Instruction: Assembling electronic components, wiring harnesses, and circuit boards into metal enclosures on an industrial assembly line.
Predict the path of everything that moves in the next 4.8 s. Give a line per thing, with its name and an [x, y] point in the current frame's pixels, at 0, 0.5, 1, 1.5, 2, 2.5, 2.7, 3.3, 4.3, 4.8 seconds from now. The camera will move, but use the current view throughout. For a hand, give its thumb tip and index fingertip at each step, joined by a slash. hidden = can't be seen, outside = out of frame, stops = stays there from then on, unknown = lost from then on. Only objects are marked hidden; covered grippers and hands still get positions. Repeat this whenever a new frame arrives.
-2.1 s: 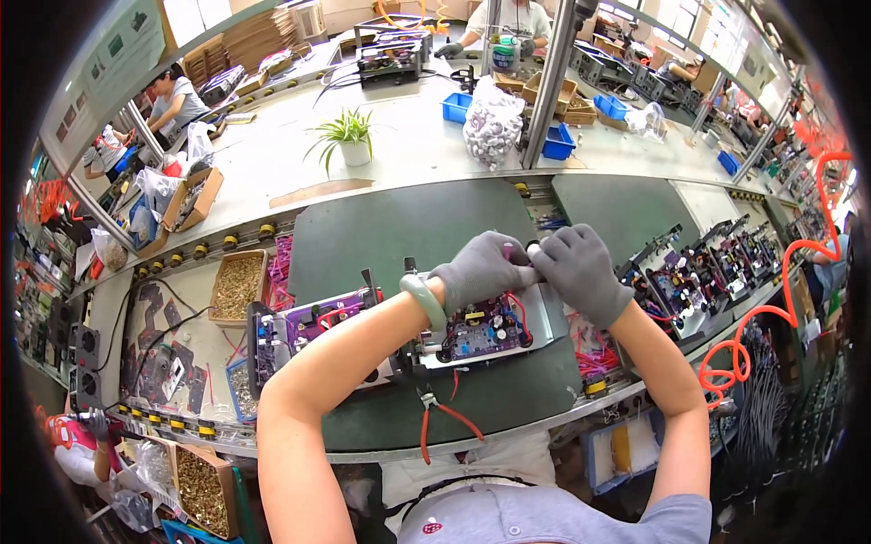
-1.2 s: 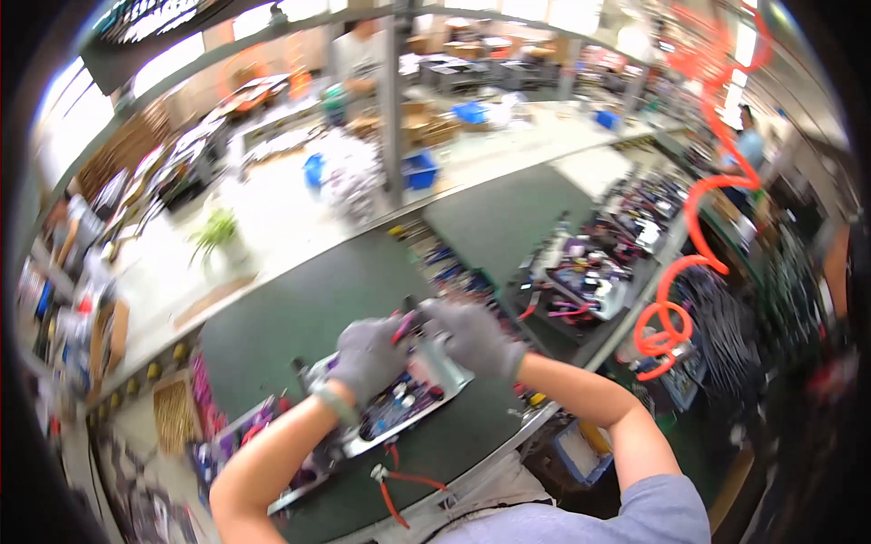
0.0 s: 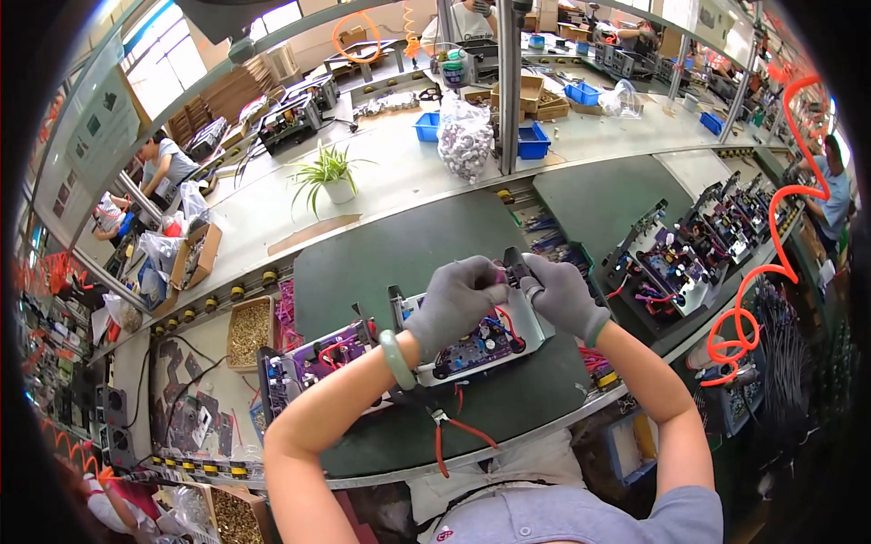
thin wire with white connectors: hidden hidden hidden hidden hidden [547, 278] [573, 247] [478, 390] [475, 304] [468, 310]
left hand: [504, 288]/[499, 281] [489, 289]/[486, 288] [485, 286]/[482, 287] [426, 295]/[431, 278] [461, 428]/[463, 419] [505, 426]/[508, 417] [514, 417]/[518, 406] [470, 390]/[474, 367] [439, 314]/[437, 318] [436, 322]/[411, 316]
right hand: [525, 279]/[521, 258] [519, 280]/[517, 249] [515, 286]/[514, 259] [563, 279]/[555, 277] [538, 278]/[535, 273] [559, 279]/[563, 276] [591, 261]/[597, 259] [491, 394]/[489, 385] [510, 312]/[511, 302] [505, 314]/[506, 306]

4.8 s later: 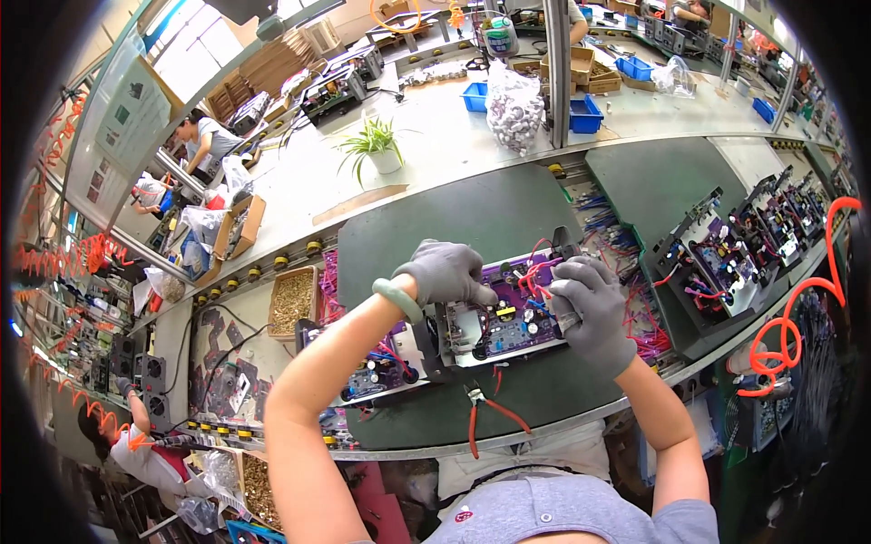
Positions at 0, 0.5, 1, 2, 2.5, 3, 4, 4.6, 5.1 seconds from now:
thin wire with white connectors: [517, 290] [465, 282] [447, 284] [451, 291] hidden hidden hidden hidden hidden
left hand: [484, 299]/[459, 291] [457, 290]/[457, 279] [444, 289]/[445, 277] [441, 304]/[437, 285] [434, 303]/[430, 291] [440, 295]/[429, 283] [553, 419]/[557, 405] [509, 448]/[500, 394] [402, 414]/[408, 400]
right hand: [554, 298]/[556, 290] [478, 292]/[475, 273] [462, 287]/[458, 283] [470, 287]/[467, 284] [512, 389]/[505, 378] [601, 319]/[596, 316] [630, 286]/[634, 280] [510, 425]/[508, 408] [448, 360]/[442, 354]

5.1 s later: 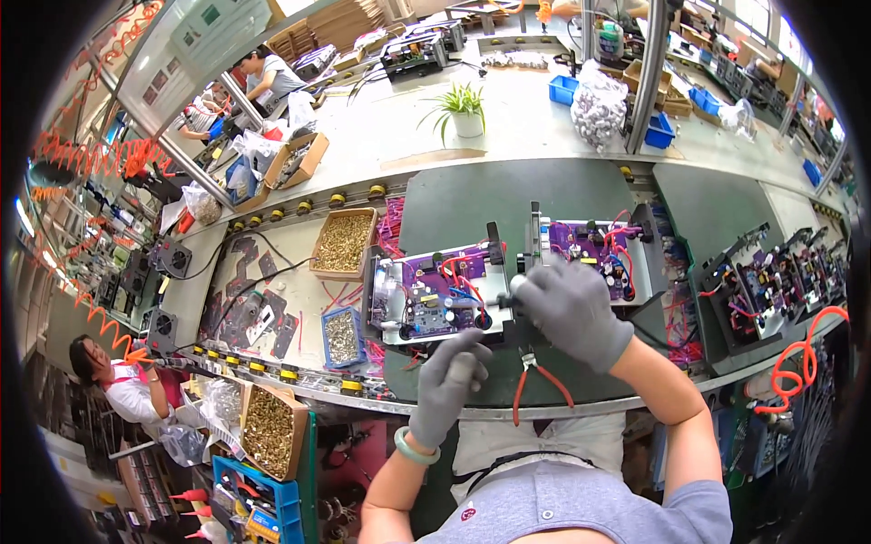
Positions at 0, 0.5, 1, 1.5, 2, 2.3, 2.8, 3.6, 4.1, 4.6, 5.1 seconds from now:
black power cable: [645, 335] [522, 281] [519, 290] [514, 299] stops
left hand: [474, 357]/[481, 345] [505, 298]/[504, 282] [500, 306]/[508, 291] [477, 312]/[479, 302] [477, 253]/[476, 256] [484, 248]/[482, 254] [481, 268]/[472, 270] [481, 270]/[473, 272] [486, 269]/[475, 270] [493, 265]/[478, 268] [476, 268]/[473, 265]
right hand: [531, 311]/[529, 303] [532, 299]/[534, 285] [539, 301]/[540, 290] [544, 303]/[541, 289] [496, 260]/[467, 216] [507, 247]/[491, 230] [513, 253]/[513, 218] [509, 257]/[515, 244] [511, 257]/[516, 242] [506, 257]/[503, 237] [521, 253]/[511, 228]

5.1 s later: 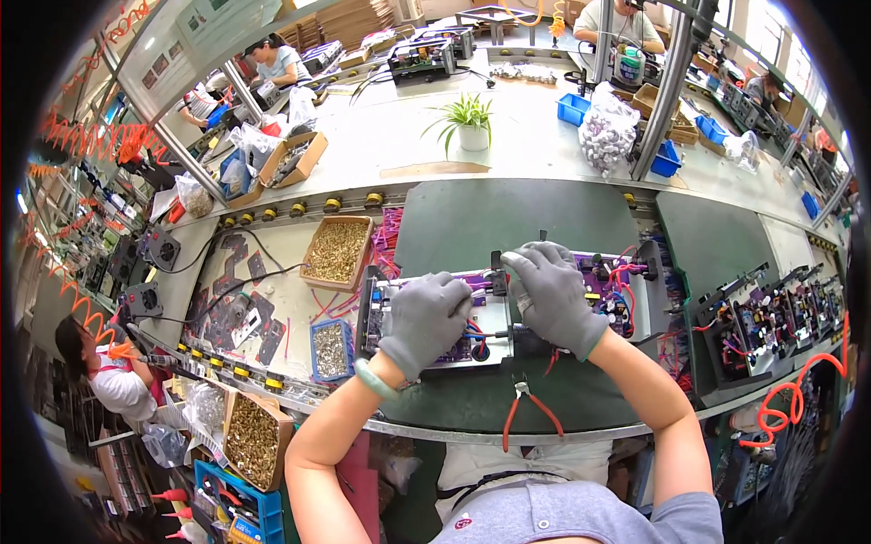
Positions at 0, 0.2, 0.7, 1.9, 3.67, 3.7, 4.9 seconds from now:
metal enclosure with purple circuit board: [435, 318] [436, 316] [456, 315] [445, 313] stops
black power cable: hidden hidden hidden hidden [685, 356] [685, 357] [655, 309]
green conveyor pallet carrying enclosures: [719, 269] [719, 269] [719, 269] [743, 270] [751, 273] stops
left hand: [469, 297]/[466, 295] [469, 300]/[468, 296] [473, 293]/[473, 292] [522, 331]/[554, 308] [594, 425]/[610, 376] [594, 426]/[606, 375] [636, 309]/[636, 302]
right hand: [516, 284]/[508, 258] [516, 288]/[508, 264] [507, 294]/[510, 283] [699, 331]/[704, 317] [590, 419]/[594, 406] [593, 419]/[598, 407] [655, 321]/[660, 303]

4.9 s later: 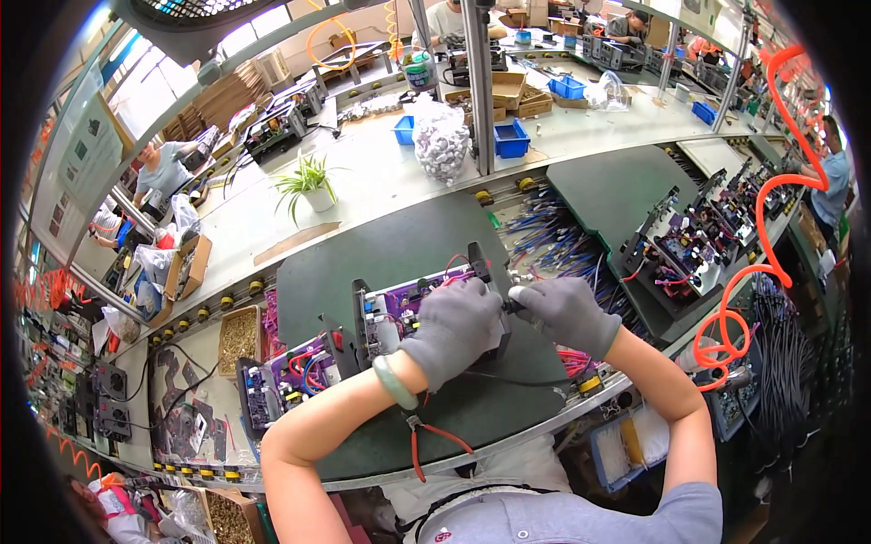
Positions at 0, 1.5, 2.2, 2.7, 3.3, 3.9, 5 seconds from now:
metal enclosure with purple circuit board: [425, 310] [439, 315] [437, 316] [436, 318] [434, 315] [435, 316] [446, 311]
black power cable: [517, 302] [549, 248] stops
left hand: [489, 313]/[488, 305] [481, 261]/[478, 263] [461, 290]/[453, 294] [463, 290]/[461, 291] [464, 286]/[455, 285] [464, 284]/[455, 287] [299, 453]/[286, 435]
right hand: [520, 314]/[515, 296] [497, 255]/[484, 241] [488, 277]/[488, 261] [489, 276]/[488, 262] [487, 278]/[488, 247] [492, 284]/[490, 252] [522, 349]/[525, 331]

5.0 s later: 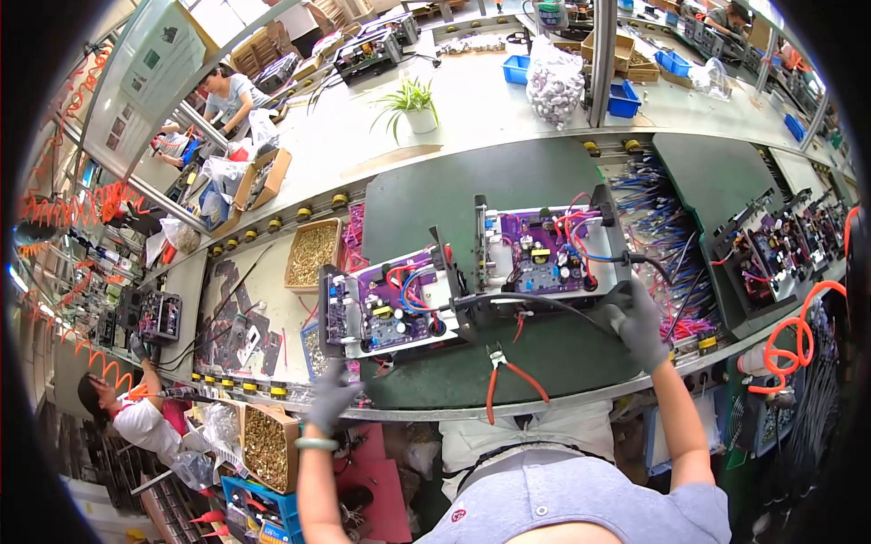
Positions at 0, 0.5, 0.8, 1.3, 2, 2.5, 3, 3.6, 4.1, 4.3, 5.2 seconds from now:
metal enclosure with purple circuit board: [547, 252] [558, 248] [567, 245] stops
metal enclosure with purple circuit board: [392, 302] [420, 314] [429, 308] stops
red-handled cutting pliers: [506, 375] [506, 375] [506, 375] [506, 375] [642, 309] [663, 292] [663, 292] hidden hidden hidden hidden
pneumatic screwdriver with orange coiled hose: [781, 396] [781, 396] [781, 396] [781, 396] [781, 396] [777, 394] [747, 373] [635, 323] [607, 370] [612, 379] [606, 324]
small brass screw: hidden hidden hidden hidden hidden hidden hidden hidden [503, 354] [509, 353] [465, 349]
left hand: [358, 376]/[347, 355] [367, 324]/[376, 328] [379, 312]/[400, 328] [290, 418]/[274, 420] [274, 440]/[267, 432] [286, 390]/[280, 387] [253, 380]/[247, 371] [416, 390]/[425, 399] [480, 346]/[503, 351] [486, 342]/[509, 350] [418, 331]/[453, 342]
right hand: [613, 306]/[619, 288] [611, 257]/[622, 272] [672, 294]/[663, 291] [605, 320]/[592, 296] [652, 339]/[653, 329] [747, 398]/[775, 380] [723, 371]/[739, 361] [588, 334]/[603, 305] [597, 394]/[587, 318] [611, 398]/[595, 326] [640, 317]/[619, 256]

